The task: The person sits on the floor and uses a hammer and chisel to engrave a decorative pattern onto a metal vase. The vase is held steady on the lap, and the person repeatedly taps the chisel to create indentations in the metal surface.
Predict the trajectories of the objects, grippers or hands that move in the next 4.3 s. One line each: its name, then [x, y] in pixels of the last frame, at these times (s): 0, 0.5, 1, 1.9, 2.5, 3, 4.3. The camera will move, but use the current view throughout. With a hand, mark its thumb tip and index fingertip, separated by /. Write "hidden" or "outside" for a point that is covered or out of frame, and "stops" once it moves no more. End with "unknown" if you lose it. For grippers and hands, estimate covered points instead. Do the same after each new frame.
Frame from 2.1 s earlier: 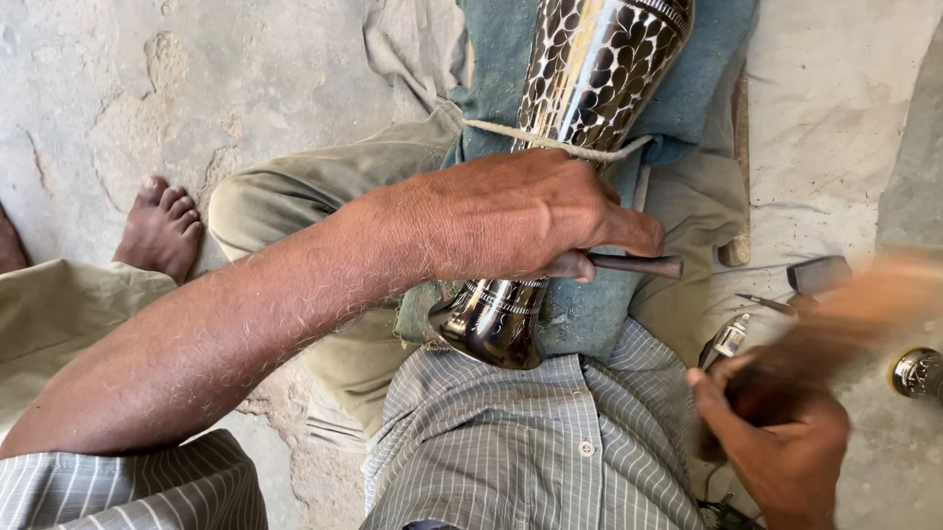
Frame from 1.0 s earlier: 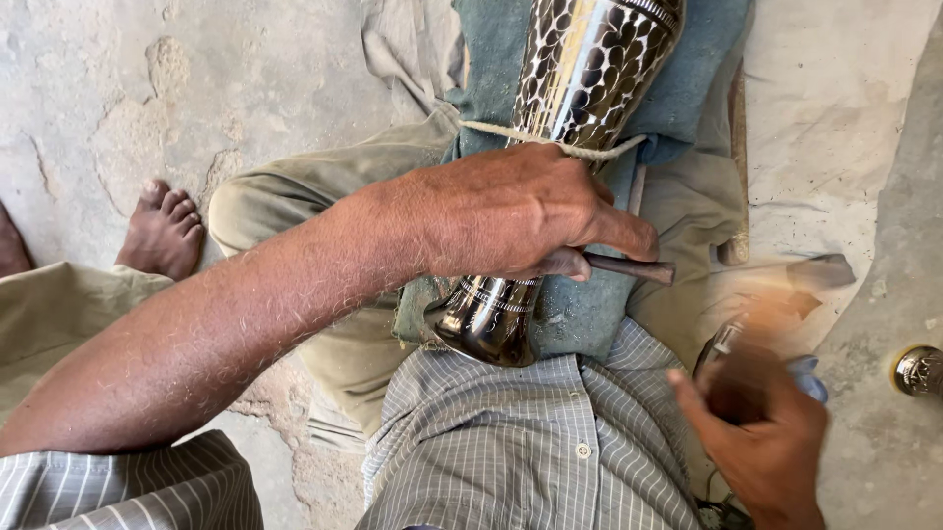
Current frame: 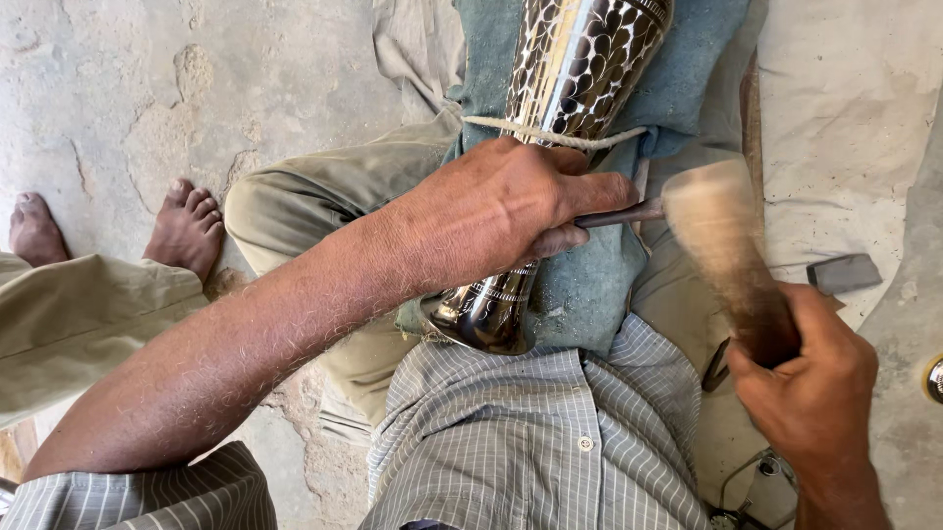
metal chisel: [611, 216] [616, 223] [622, 233] [627, 244] [623, 247] [624, 250] [617, 215]
wooden stick mallet: [734, 265] [789, 282] [840, 316] [813, 335] [721, 313] [724, 321] [713, 278]
left hand: [584, 242]/[633, 187] [588, 246]/[649, 200] [587, 259]/[655, 210] [591, 267]/[671, 226] [584, 266]/[669, 231] [588, 266]/[669, 234] [591, 233]/[654, 182]
right hand: [731, 330]/[756, 295] [725, 338]/[750, 310] [710, 342]/[739, 324] [702, 356]/[732, 346] [691, 359]/[720, 342] [696, 358]/[731, 344] [672, 345]/[696, 328]

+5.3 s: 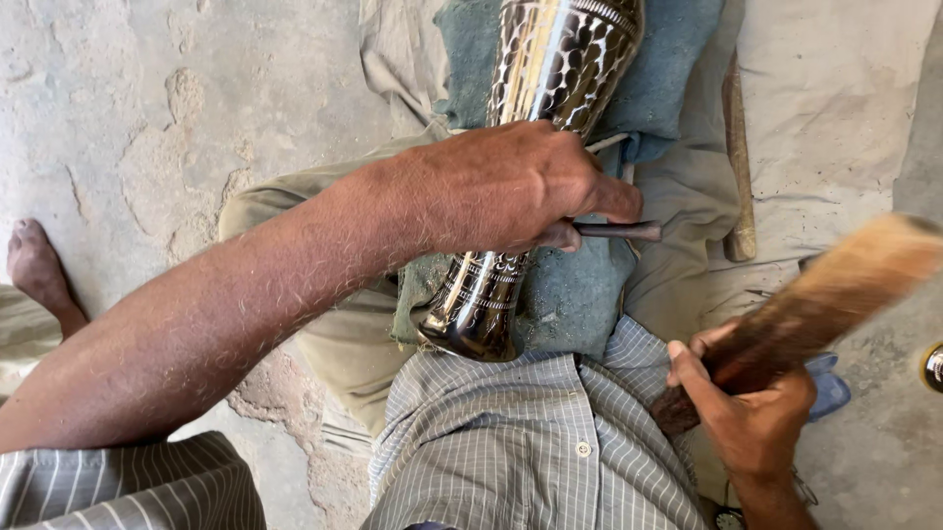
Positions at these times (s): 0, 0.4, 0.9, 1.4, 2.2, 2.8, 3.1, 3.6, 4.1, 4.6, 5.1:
metal chisel: [607, 230] [609, 234] [608, 237] [609, 240] [609, 209] [608, 217] [608, 219] [598, 200] [587, 209] [587, 220] [575, 210]
wooden stick mallet: [796, 321] [736, 309] [792, 332] [805, 348] [798, 314] [780, 333] [790, 297] [773, 286] [783, 295] [800, 262] [808, 258]
left hand: [575, 253]/[643, 214] [569, 254]/[640, 217] [579, 254]/[645, 225] [578, 256]/[646, 224] [583, 234]/[645, 186] [581, 226]/[632, 201] [586, 214]/[629, 200] [566, 227]/[617, 173] [572, 233]/[616, 190] [563, 240]/[608, 206] [551, 239]/[597, 180]
right hand: [674, 353]/[697, 345] [677, 360]/[701, 345] [672, 362]/[693, 353] [670, 363]/[694, 358] [706, 342]/[745, 317] [710, 318]/[743, 302] [692, 319]/[722, 305] [697, 312]/[736, 279] [691, 305]/[717, 284] [685, 311]/[701, 293] [707, 305]/[726, 285]

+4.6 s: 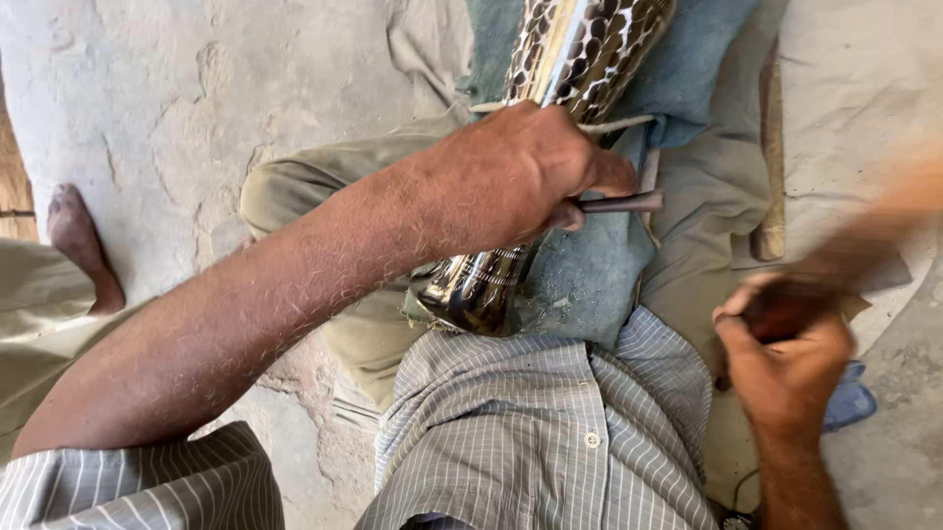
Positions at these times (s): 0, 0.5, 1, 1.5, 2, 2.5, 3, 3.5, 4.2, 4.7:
metal chisel: [611, 205] [599, 193] [605, 205] [572, 151] [592, 164] [603, 168] stops
wooden stick mallet: [840, 262] [849, 258] [840, 302] [786, 252] [918, 254] [857, 225] [784, 188] [783, 200] [790, 201] [830, 188]
left hand: [585, 225]/[634, 191] [572, 223]/[625, 162] [576, 229]/[616, 191] [563, 188]/[588, 126] [567, 206]/[609, 136] [580, 205]/[622, 141] [575, 208]/[621, 139] [575, 205]/[618, 131] [576, 201]/[622, 134] [577, 207]/[626, 141]
right hand: [709, 309]/[728, 290] [733, 304]/[755, 283] [744, 305]/[769, 285] [707, 323]/[730, 283] [782, 290]/[805, 282] [788, 283]/[812, 264] [805, 274]/[820, 244] [824, 272]/[837, 248] [836, 270]/[852, 243] [835, 270]/[868, 245]

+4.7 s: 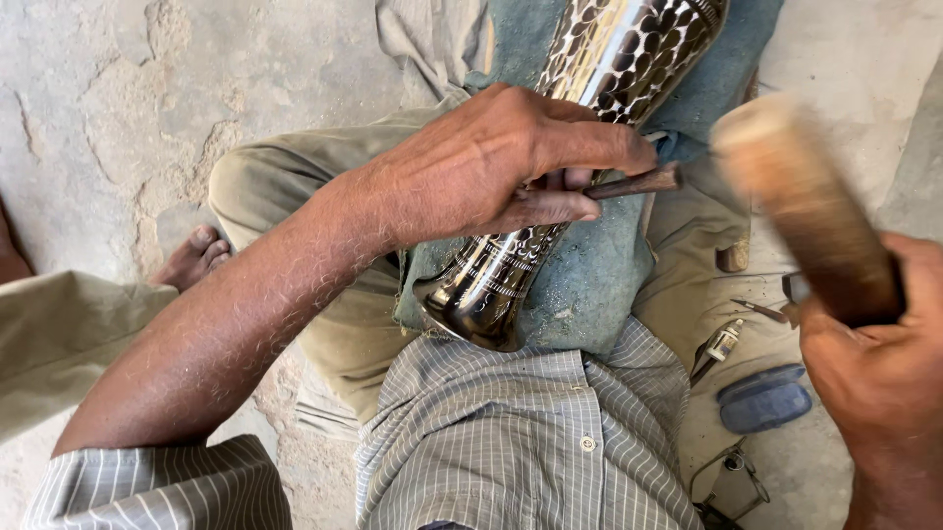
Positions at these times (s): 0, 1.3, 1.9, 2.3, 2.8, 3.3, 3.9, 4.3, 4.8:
metal chisel: [622, 187] [585, 135] [583, 133] [581, 131] [583, 132] [584, 135] [583, 140] [587, 150] [411, 146]
wooden stick mallet: [807, 213] [936, 94] [796, 126] [801, 105] [808, 118] [874, 96] outside [772, 156] [658, 273]
left hand: [591, 221]/[651, 162] [576, 192]/[590, 115] [570, 189]/[585, 115] [570, 190]/[586, 113] [567, 186]/[583, 112] [567, 188]/[592, 111] [573, 198]/[589, 123] [578, 201]/[606, 122] [437, 162]/[410, 120]
right hand: [805, 288]/[837, 268] [883, 202]/[892, 221] [872, 216]/[884, 204] [855, 234]/[881, 207] [875, 233]/[881, 225] [883, 223]/[904, 222] [901, 232]/[911, 224] [838, 264]/[856, 228] [618, 333]/[638, 295]

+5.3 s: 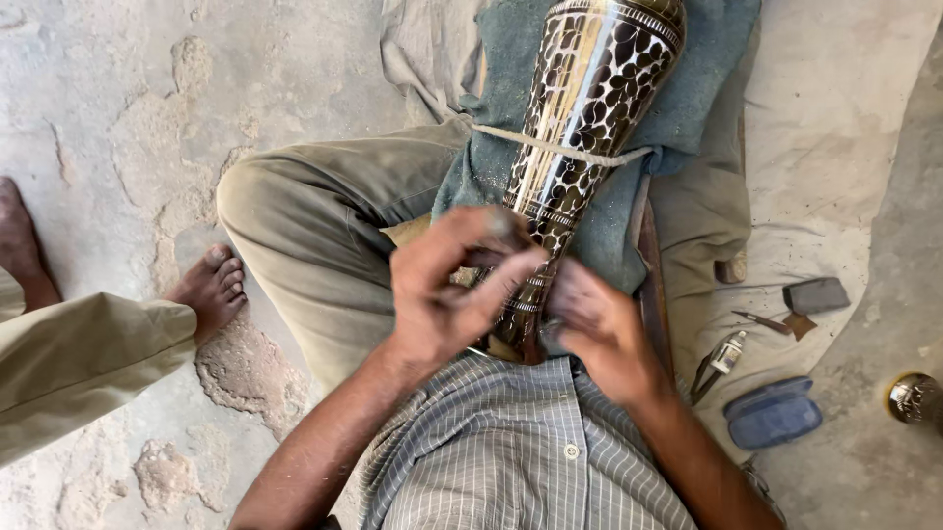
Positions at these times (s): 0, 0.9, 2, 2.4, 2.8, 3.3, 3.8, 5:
metal chisel: [498, 231] [575, 247] [587, 246] [594, 247] [598, 250] [598, 253] [601, 253] [365, 188]
wooden stick mallet: [653, 287] [824, 358] [748, 287] [751, 299] [841, 318] [741, 318] [807, 318] [722, 438]
left hand: [535, 258]/[517, 226] [564, 282]/[596, 224] [572, 279]/[608, 225] [571, 278]/[618, 226] [576, 279]/[625, 227] [576, 280]/[626, 227] [579, 281]/[626, 231] [361, 220]/[361, 197]
right hand: [574, 336]/[572, 273] [715, 385]/[742, 348] [733, 363]/[761, 331] [730, 369]/[763, 351] [733, 380]/[761, 361] [748, 382]/[775, 350] [743, 384]/[770, 363] [595, 371]/[620, 352]

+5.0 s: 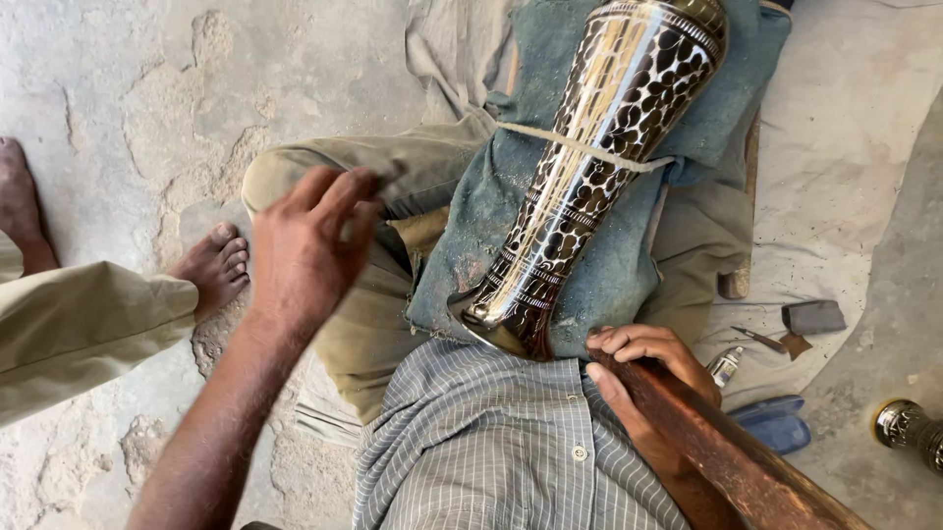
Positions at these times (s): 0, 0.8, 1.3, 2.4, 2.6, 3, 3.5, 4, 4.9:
metal chisel: [383, 178] [617, 211] [627, 208] [632, 225] [629, 230] stops
wooden stick mallet: [722, 449] [859, 335] [765, 247] [759, 266] [757, 280] [890, 328] [852, 316] [763, 303] [763, 297]
left hand: [376, 210]/[378, 187] [601, 241]/[640, 181] [605, 243]/[646, 178] [610, 253]/[669, 207] [605, 257]/[665, 214] [603, 263]/[667, 219] [604, 267]/[670, 228] [604, 266]/[676, 228] [608, 266]/[683, 226]
right hand: [596, 376]/[623, 359] [770, 333]/[815, 314] [803, 316]/[823, 290] [775, 327]/[795, 313] [773, 332]/[800, 315] [776, 334]/[800, 323] [783, 331]/[800, 326] [777, 343]/[796, 339] [759, 346]/[784, 329]

